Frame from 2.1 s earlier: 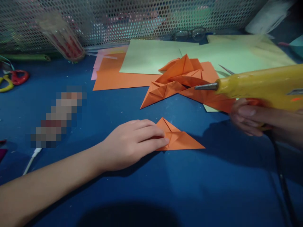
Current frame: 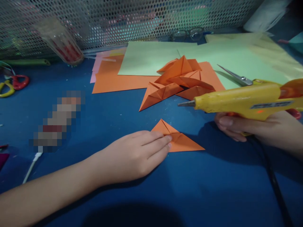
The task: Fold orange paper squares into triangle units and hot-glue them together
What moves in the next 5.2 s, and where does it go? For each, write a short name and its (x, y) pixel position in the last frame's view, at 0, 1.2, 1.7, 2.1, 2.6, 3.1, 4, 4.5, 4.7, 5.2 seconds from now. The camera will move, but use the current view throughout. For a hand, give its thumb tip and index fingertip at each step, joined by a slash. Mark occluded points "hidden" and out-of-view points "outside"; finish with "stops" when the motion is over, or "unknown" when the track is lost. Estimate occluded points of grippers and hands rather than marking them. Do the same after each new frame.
yellow hot glue gun: (249, 102) (244, 99) (254, 105) hidden (96, 122) (89, 122) stops
folded orange paper triangle unit: (167, 137) (168, 138) (167, 138) (165, 136) (163, 139) (160, 143) (160, 142) (157, 132) (155, 130) (150, 137)
folded orange paper triangle unit: (158, 94) (158, 94) (158, 94) (158, 94) (158, 94) (153, 98) (193, 112) (187, 127) (186, 127) (184, 136)
left hand: (163, 152)/(169, 148) (148, 146)/(174, 146) (150, 160)/(171, 150) (145, 162)/(169, 147) (131, 179)/(149, 156) (148, 158)/(139, 165) (154, 150)/(153, 148) (149, 140)/(148, 143) (146, 138)/(145, 142) (141, 140)/(140, 141)
right hand: (211, 119)/(221, 130) (215, 121)/(200, 121) (213, 124)/(201, 124) (165, 115)/(167, 119) (106, 134)/(114, 119) (143, 106)/(138, 89) (201, 133)/(205, 129) (191, 140)/(192, 137) (191, 137)/(190, 140) (180, 139)/(187, 148)

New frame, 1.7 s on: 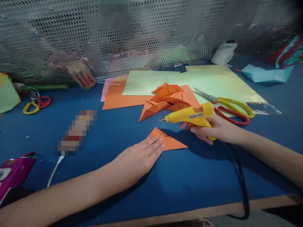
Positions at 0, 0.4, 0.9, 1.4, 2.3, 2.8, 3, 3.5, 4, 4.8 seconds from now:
yellow hot glue gun: (194, 116) (158, 112) (113, 129) (110, 128) stops
folded orange paper triangle unit: (160, 140) (159, 140) (157, 141) (155, 142) (155, 141) (152, 134) (151, 133) (148, 138) (148, 143) (148, 143)
folded orange paper triangle unit: (152, 109) (152, 109) (152, 109) (149, 112) (172, 120) (172, 130) (171, 130) (170, 135) (171, 141) (174, 142)
left hand: (149, 157)/(163, 149) (145, 160)/(162, 148) (136, 168)/(148, 154) (147, 152)/(141, 159) (151, 148)/(150, 147) (147, 142)/(147, 143) (145, 140)/(144, 143) (142, 141)/(141, 142) (149, 143)/(146, 147) (158, 151)/(153, 151)
right hand: (186, 128)/(182, 129) (155, 122)/(157, 125) (117, 139)/(122, 128) (143, 119)/(139, 106) (174, 131)/(180, 131) (173, 138)/(175, 137) (173, 136)/(174, 140) (166, 138)/(173, 145) (167, 142)/(174, 151) (166, 144)/(162, 143)

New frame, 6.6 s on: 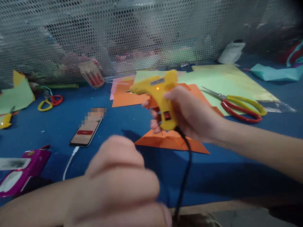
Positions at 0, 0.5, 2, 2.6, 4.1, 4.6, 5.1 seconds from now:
yellow hot glue gun: (159, 92) (202, 110) (205, 120) (208, 118) (208, 126) (206, 125) (218, 116)
folded orange paper triangle unit: (154, 139) (160, 141) (156, 134) (161, 135) (156, 133) stops
right hand: (157, 97)/(148, 110) (188, 117)/(187, 121) (197, 136)/(193, 134) (193, 134)/(198, 136) (194, 141)/(180, 129) (191, 140)/(179, 131) (200, 129)/(199, 127)

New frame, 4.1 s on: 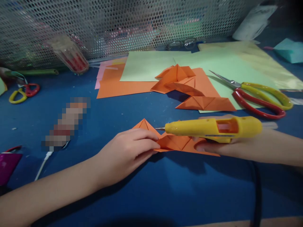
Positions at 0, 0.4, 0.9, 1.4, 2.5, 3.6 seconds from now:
yellow hot glue gun: (217, 129) (215, 128) (233, 114) (215, 140) (213, 150) (219, 147)
left hand: (155, 145)/(158, 152) (156, 145)/(155, 150) (153, 148)/(158, 150) (152, 147)/(157, 148) (153, 146)/(157, 148) (154, 146)/(155, 146)
right hand: (194, 147)/(177, 128) (190, 146)/(175, 131) (204, 131)/(201, 125) (194, 150)/(205, 146) (198, 144)/(209, 153) (198, 145)/(212, 152)

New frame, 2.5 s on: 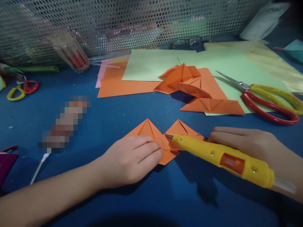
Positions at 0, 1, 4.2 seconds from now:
yellow hot glue gun: (223, 158) (231, 156) hidden

